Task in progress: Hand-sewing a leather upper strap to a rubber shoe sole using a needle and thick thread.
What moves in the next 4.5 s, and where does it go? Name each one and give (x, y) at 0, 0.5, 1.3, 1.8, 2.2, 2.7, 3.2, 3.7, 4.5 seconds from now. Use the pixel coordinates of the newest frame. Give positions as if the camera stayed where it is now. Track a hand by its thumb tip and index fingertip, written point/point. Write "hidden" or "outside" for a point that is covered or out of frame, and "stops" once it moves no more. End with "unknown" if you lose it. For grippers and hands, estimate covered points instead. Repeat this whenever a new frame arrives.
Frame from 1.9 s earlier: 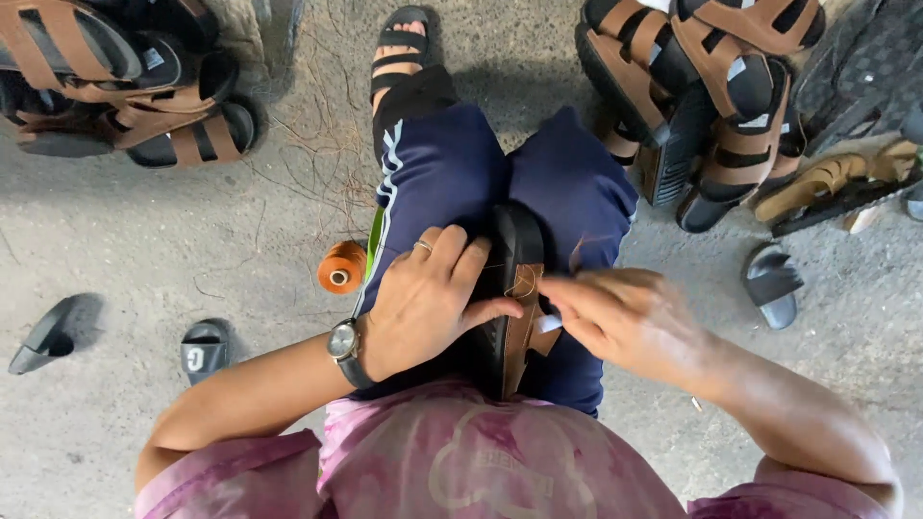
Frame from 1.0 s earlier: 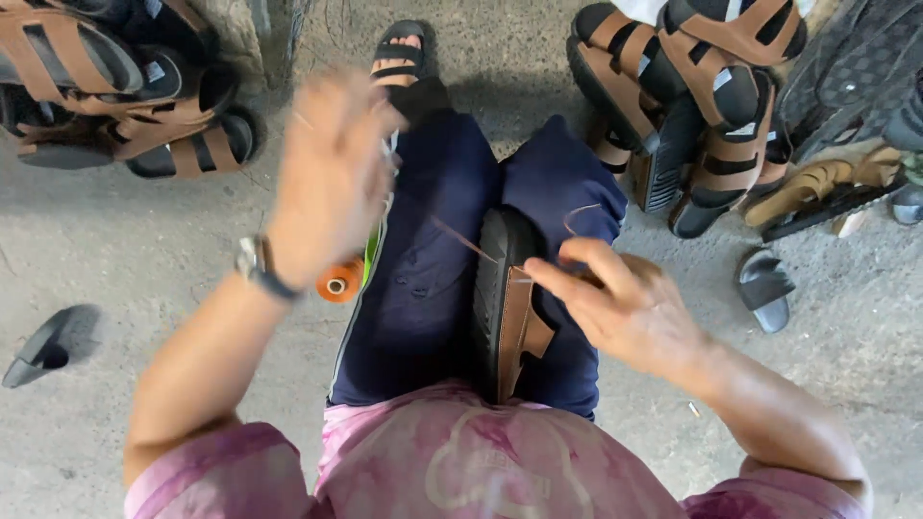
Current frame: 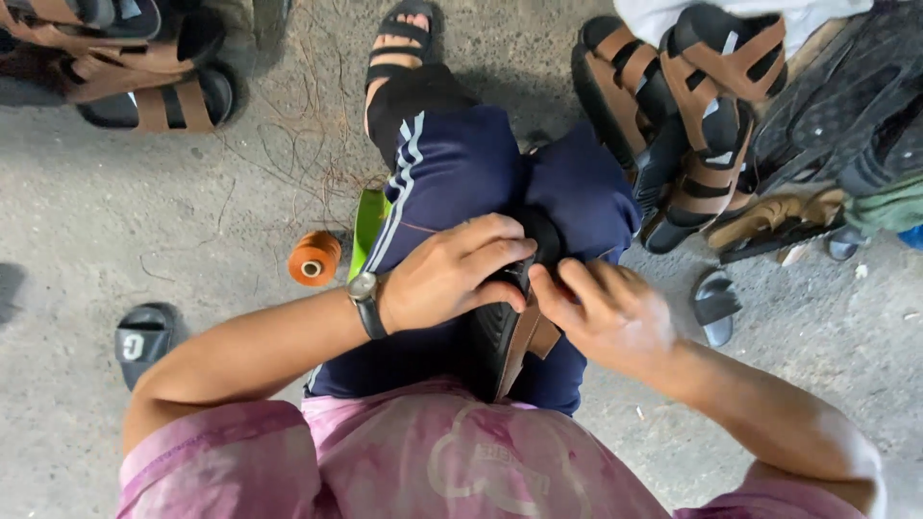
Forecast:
wooden-handled sewing awl: (548, 281) (542, 280) (527, 287) (606, 302) (540, 331) (547, 282) (544, 365) (570, 353) hidden
length of thick brown thread: (421, 228) (503, 274) (498, 292) (406, 275) (579, 296) (537, 290) (497, 285) (556, 334) (549, 300)
left hand: (529, 305)/(527, 249) (491, 273)/(503, 277) (491, 287)/(485, 280) (522, 295)/(514, 284) (523, 315)/(518, 276) (525, 323)/(507, 298) (460, 268)/(454, 278) (520, 331)/(519, 344) (480, 241)/(471, 204)
right hand: (564, 287)/(538, 273) (550, 288)/(547, 267) (540, 290)/(533, 276) (600, 298)/(592, 280) (548, 340)/(533, 325) (572, 289)/(570, 298) (545, 382)/(555, 383) (568, 360)/(562, 358) (617, 267)/(621, 258)

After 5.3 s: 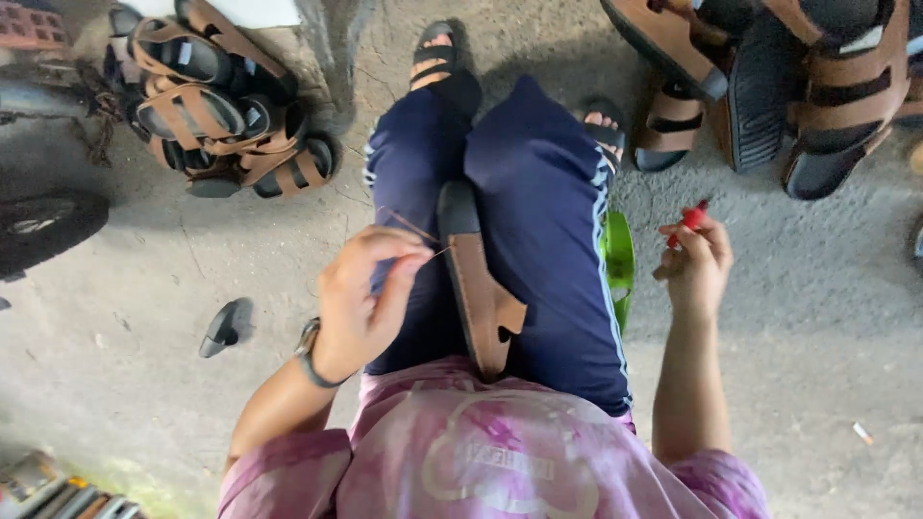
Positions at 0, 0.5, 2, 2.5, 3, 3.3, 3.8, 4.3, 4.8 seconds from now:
wooden-handled sewing awl: (675, 248) (496, 281) (539, 449) (542, 438) (538, 433) (534, 429) (531, 424) (525, 420) (525, 410)
length of thick brown thread: (430, 242) (416, 264) (390, 211) stops
red thread snips: (688, 223) (445, 289) (482, 440) (484, 425) (478, 420) (473, 417) (467, 413) (460, 410) (460, 400)
left hand: (414, 253)/(421, 248) (392, 277)/(400, 280) (464, 330)/(419, 262) (459, 332)/(419, 267) (458, 330)/(417, 268) (459, 330)/(418, 268) (464, 331)/(420, 264) (464, 331)/(420, 264) (453, 318)/(422, 260)
right hand: (680, 230)/(682, 223) (464, 260)/(454, 241) (501, 426)/(496, 409) (504, 411)/(501, 397) (501, 404)/(497, 389) (498, 401)/(494, 386) (496, 397)/(491, 379) (490, 390)/(484, 374) (489, 381)/(486, 365)

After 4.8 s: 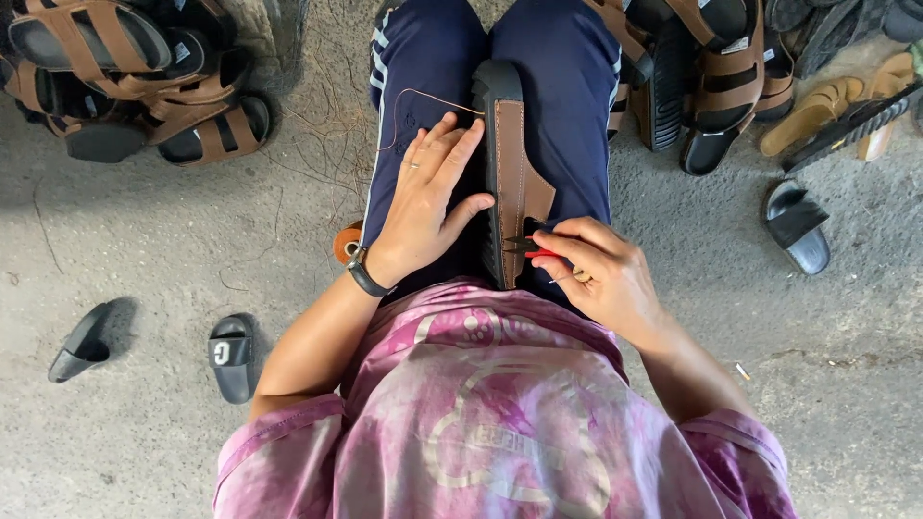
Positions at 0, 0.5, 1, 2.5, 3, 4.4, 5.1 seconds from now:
wooden-handled sewing awl: (580, 274) (579, 259) (575, 247) (578, 204) (581, 189) (578, 154) (577, 148)
red thread snips: (537, 248) (535, 230) (533, 218) (533, 176) (535, 160) (534, 124) (534, 122)
left hand: (496, 198)/(478, 124) (493, 197)/(478, 126) (493, 197)/(478, 125) (493, 197)/(479, 124) (493, 196)/(479, 123) (494, 197)/(479, 124) (472, 131)/(457, 101)
right hand: (537, 256)/(538, 236) (536, 240)/(536, 218) (534, 225)/(533, 205) (533, 182)/(533, 162) (532, 166)/(533, 144) (528, 132)/(532, 106) (530, 132)/(527, 109)

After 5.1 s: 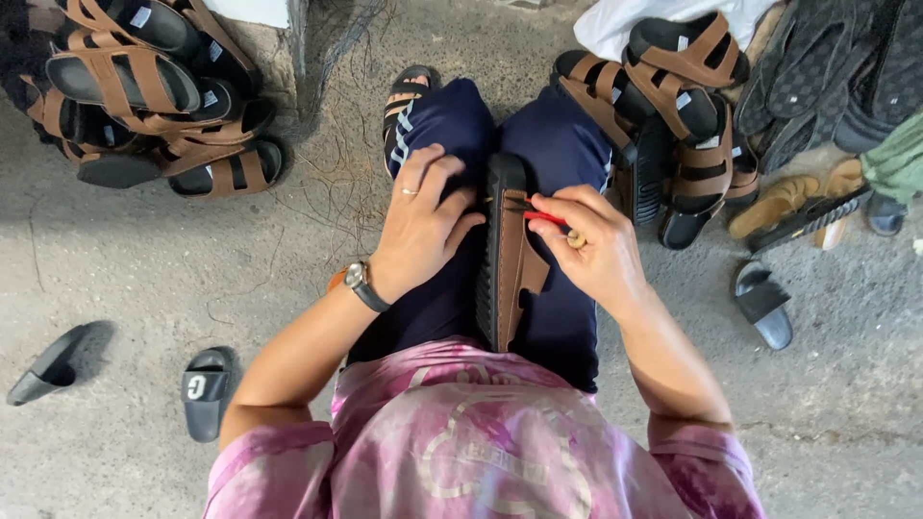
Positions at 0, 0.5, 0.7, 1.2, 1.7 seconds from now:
brown leather sandal with black sole: (509, 254) (499, 243) (496, 239) (499, 243) (502, 250)
wooden-handled sewing awl: (574, 239) (604, 222) (599, 226) (575, 222) (543, 228)
red thread snips: (538, 213) (569, 202) (567, 207) (543, 195) (524, 199)
left hand: (482, 212)/(471, 187) (489, 195)/(485, 194) (490, 197)/(477, 199) (508, 215)/(495, 195) (516, 220)/(502, 200)
right hand: (534, 220)/(533, 202) (554, 210)/(554, 180) (555, 214)/(552, 187) (539, 197)/(543, 167) (535, 191)/(535, 180)

